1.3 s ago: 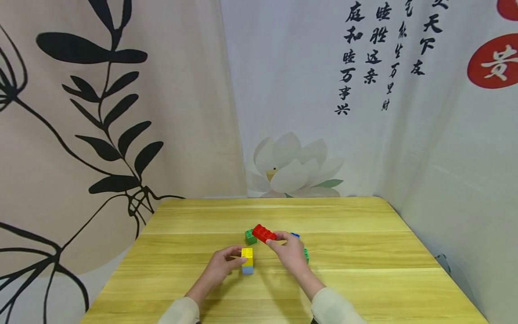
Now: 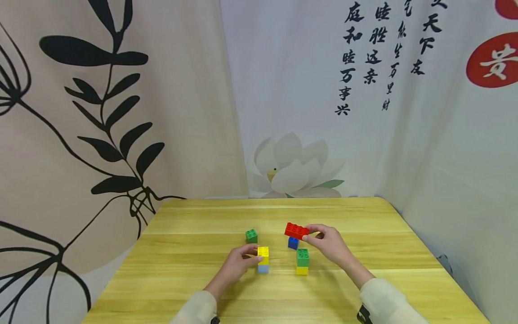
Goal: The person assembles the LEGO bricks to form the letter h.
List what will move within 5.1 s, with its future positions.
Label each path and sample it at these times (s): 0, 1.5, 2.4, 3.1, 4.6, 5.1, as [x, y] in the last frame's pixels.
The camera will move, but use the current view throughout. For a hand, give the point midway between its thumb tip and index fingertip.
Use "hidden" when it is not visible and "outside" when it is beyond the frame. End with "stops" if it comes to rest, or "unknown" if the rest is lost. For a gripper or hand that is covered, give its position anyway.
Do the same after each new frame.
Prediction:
long red brick: [296, 231] [297, 242] [296, 244] [296, 244] [293, 249] [294, 249]
yellow and light blue brick stack: [263, 260] [286, 262] stops
left hand: [257, 251] [280, 253] [281, 253] [280, 255] [280, 246] [281, 247]
right hand: [299, 233] [300, 241] [298, 242] [297, 244] [294, 248] [295, 248]

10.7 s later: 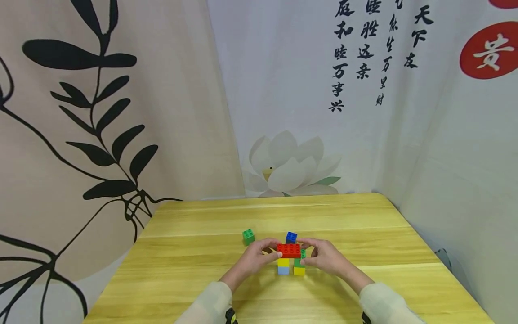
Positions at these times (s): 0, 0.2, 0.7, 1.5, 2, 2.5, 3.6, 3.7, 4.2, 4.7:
long red brick: [289, 251] [289, 251] [288, 251] [288, 252] [288, 252] [277, 253] [260, 252] stops
yellow and light blue brick stack: [283, 265] [283, 265] [283, 266] [283, 267] [282, 267] [271, 267] [255, 267] stops
green and yellow brick stack: [299, 264] [300, 264] [300, 265] [300, 266] [299, 266] [288, 266] [271, 265] stops
left hand: [277, 249] [277, 248] [277, 249] [277, 250] [276, 249] [265, 250] [248, 248] stops
right hand: [293, 250] [293, 250] [291, 249] [290, 250] [290, 250] [279, 250] [262, 250] stops

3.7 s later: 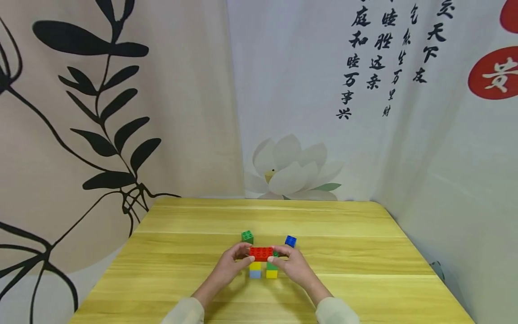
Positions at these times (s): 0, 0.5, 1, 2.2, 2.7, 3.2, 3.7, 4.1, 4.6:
right hand: [263, 252] [263, 252] [264, 252] [282, 241] [294, 236] [293, 239] [288, 241] stops

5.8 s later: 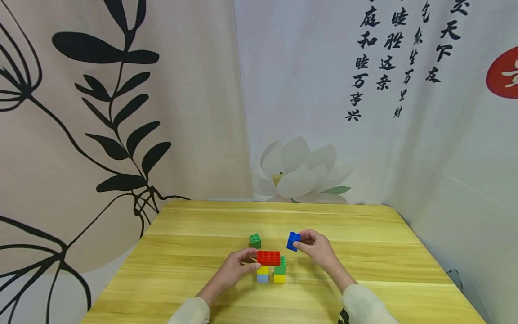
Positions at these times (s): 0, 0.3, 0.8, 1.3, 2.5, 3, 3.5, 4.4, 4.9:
dark blue square brick: [294, 241] [290, 240] [285, 238] [277, 238] [265, 247] [263, 250] stops
right hand: [291, 240] [288, 238] [282, 236] [274, 236] [261, 243] [259, 246] stops

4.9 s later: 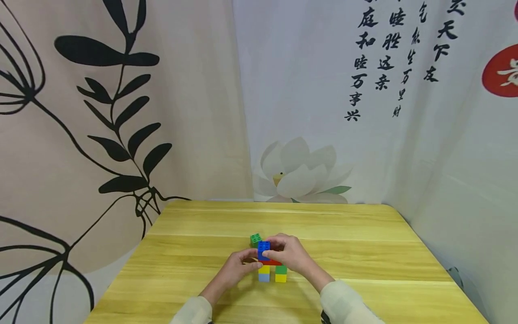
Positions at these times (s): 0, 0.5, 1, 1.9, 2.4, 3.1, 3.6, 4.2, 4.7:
right hand: [258, 247] [259, 247] [259, 247] [273, 241] [282, 253] [278, 260] stops

